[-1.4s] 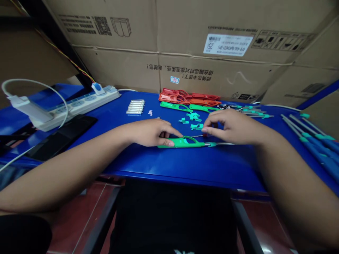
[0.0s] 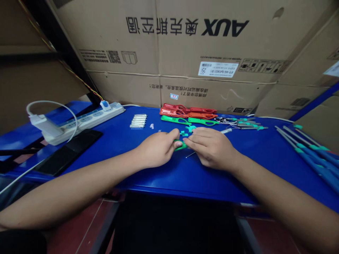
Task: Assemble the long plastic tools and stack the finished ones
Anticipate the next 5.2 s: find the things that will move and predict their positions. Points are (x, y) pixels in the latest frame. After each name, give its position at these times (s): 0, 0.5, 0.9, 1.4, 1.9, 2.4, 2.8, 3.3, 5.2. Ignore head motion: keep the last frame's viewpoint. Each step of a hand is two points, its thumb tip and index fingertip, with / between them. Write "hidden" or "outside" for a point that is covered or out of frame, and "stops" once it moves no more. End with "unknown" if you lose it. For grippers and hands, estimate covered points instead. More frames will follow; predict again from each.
green long-neck lighter: (182, 146) (180, 141) (186, 138) (178, 145) (182, 132) (183, 125) (185, 130) (186, 123) (192, 121)
left hand: (179, 143)/(176, 143) (177, 141)/(175, 140) (182, 142)/(176, 141) (173, 143)/(174, 142) (181, 131)/(178, 132) (186, 109)/(184, 114) (182, 115)/(181, 117) (167, 103)/(174, 112) (97, 131)/(136, 133)
right hand: (193, 146)/(183, 144) (191, 145)/(182, 142) (193, 142)/(186, 139) (187, 147)/(181, 142) (194, 137)/(183, 129) (182, 145)/(192, 155) (187, 145)/(182, 122) (189, 132)/(186, 130) (193, 131)/(192, 117)

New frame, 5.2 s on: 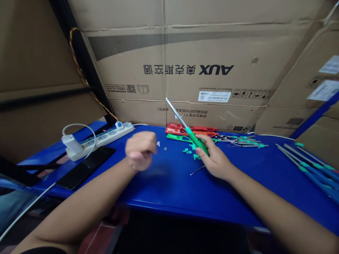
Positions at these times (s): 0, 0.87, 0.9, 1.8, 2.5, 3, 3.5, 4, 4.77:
green long-neck lighter: (195, 140) (176, 171) (177, 171) (177, 171) (177, 171) (177, 171) (188, 172) stops
small red and blue screwdriver: (201, 168) hidden hidden (234, 162) stops
left hand: (126, 151)/(149, 151) (161, 149)/(160, 151) (161, 149)/(160, 151) (164, 149)/(162, 150) (163, 155)/(162, 154) (185, 154)/(187, 155) (200, 178)/(199, 169) (199, 180)/(199, 174) (199, 180)/(199, 172)
right hand: (197, 149)/(195, 137) (191, 166)/(187, 164) (195, 164)/(190, 163) (235, 158)/(232, 156) (212, 152)/(211, 151) (190, 156)/(187, 155) (205, 166)/(202, 170) (201, 174)/(201, 179) (206, 176)/(197, 174)

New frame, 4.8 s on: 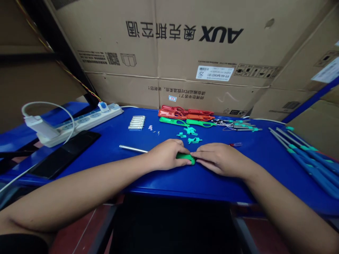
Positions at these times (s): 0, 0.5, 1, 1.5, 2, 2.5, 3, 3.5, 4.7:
green long-neck lighter: (182, 157) (182, 157) (182, 157) (183, 158) (185, 157) (185, 157) (185, 157) (186, 158) (191, 160)
small red and blue screwdriver: (232, 145) (232, 145) (232, 145) (232, 145) (236, 142) (207, 146) (201, 149) hidden (200, 146)
left hand: (193, 164)/(192, 156) (192, 164)/(193, 156) (193, 164)/(192, 156) (192, 166)/(192, 156) (193, 165)/(195, 154) (192, 167)/(196, 156) (192, 167)/(196, 156) (192, 167)/(196, 157) (196, 157)/(198, 160)
right hand: (200, 160)/(190, 158) (200, 161)/(192, 160) (199, 161)/(191, 160) (200, 162)/(192, 162) (238, 144)/(233, 143) (222, 143)/(206, 146) (219, 146)/(204, 151) (199, 146)/(215, 146) (205, 140)/(207, 141)

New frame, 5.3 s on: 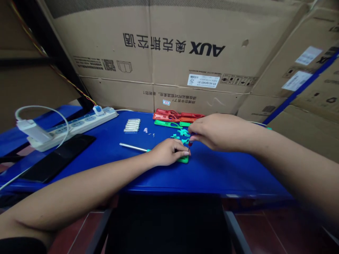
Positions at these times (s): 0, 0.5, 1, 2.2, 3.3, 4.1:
green long-neck lighter: (182, 159) (182, 160) (182, 160) (178, 158) (179, 158) (163, 156)
small red and blue screwdriver: (190, 144) (190, 146) (191, 145) hidden hidden (203, 140)
left hand: (190, 154)/(191, 158) (188, 156)/(190, 160) (187, 156)/(189, 160) (185, 168)/(187, 158) (185, 168)/(186, 156) (155, 163)/(163, 143)
right hand: (192, 138)/(198, 140) (192, 138)/(202, 139) (191, 138)/(199, 141) (190, 144)/(196, 143) (186, 140)/(195, 144) (204, 137)/(208, 145)

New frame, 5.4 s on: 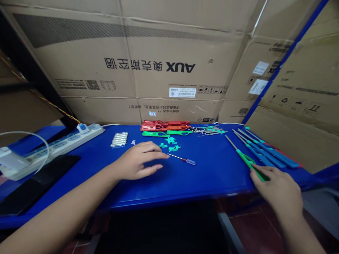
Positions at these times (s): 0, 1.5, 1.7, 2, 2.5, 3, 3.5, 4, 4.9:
green long-neck lighter: (249, 163) (261, 162) stops
green plastic handle half-shell: (155, 134) (163, 136) (178, 160) (181, 172) (180, 172) (180, 172) (177, 166) stops
metal nozzle tube with igniter wires: hidden (210, 131) (210, 132) (209, 129) (208, 124) (209, 125) (200, 127) (186, 152) (185, 180)
left hand: (159, 165)/(168, 158) (152, 138)/(153, 140) (162, 156)/(163, 158) (162, 171)/(165, 172) (162, 174)/(164, 172) (162, 173)/(164, 173) (164, 166)/(163, 166) (171, 165)/(173, 169) (166, 176)/(171, 177)
right hand: (254, 168)/(252, 166) (214, 136)/(213, 134) (212, 135)/(211, 135) (212, 129)/(211, 130) (208, 123)/(208, 124) (209, 124)/(209, 124) (201, 128)/(201, 126) (190, 154)/(188, 151) (191, 184)/(187, 185)

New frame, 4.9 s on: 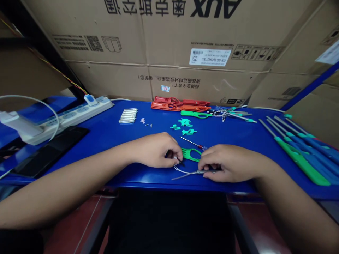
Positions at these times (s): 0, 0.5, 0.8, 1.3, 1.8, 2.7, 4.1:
green plastic handle half-shell: (191, 155) (194, 155) (181, 151) (177, 149) (180, 150) (181, 154) (185, 156)
metal nozzle tube with igniter wires: (199, 171) (198, 172) (197, 171) (181, 163) (195, 157) (196, 159) (200, 160)
left hand: (177, 162)/(183, 165) (189, 161)/(193, 163) (165, 153)/(165, 152) (170, 158)/(171, 158) (179, 156)/(184, 148) (178, 158)/(186, 152) (177, 162)/(188, 159)
right hand: (206, 176)/(201, 176) (205, 177)/(199, 176) (202, 176)/(199, 171) (179, 162)/(175, 159) (192, 150)/(185, 149) (195, 151)/(190, 152) (202, 162)/(197, 161)

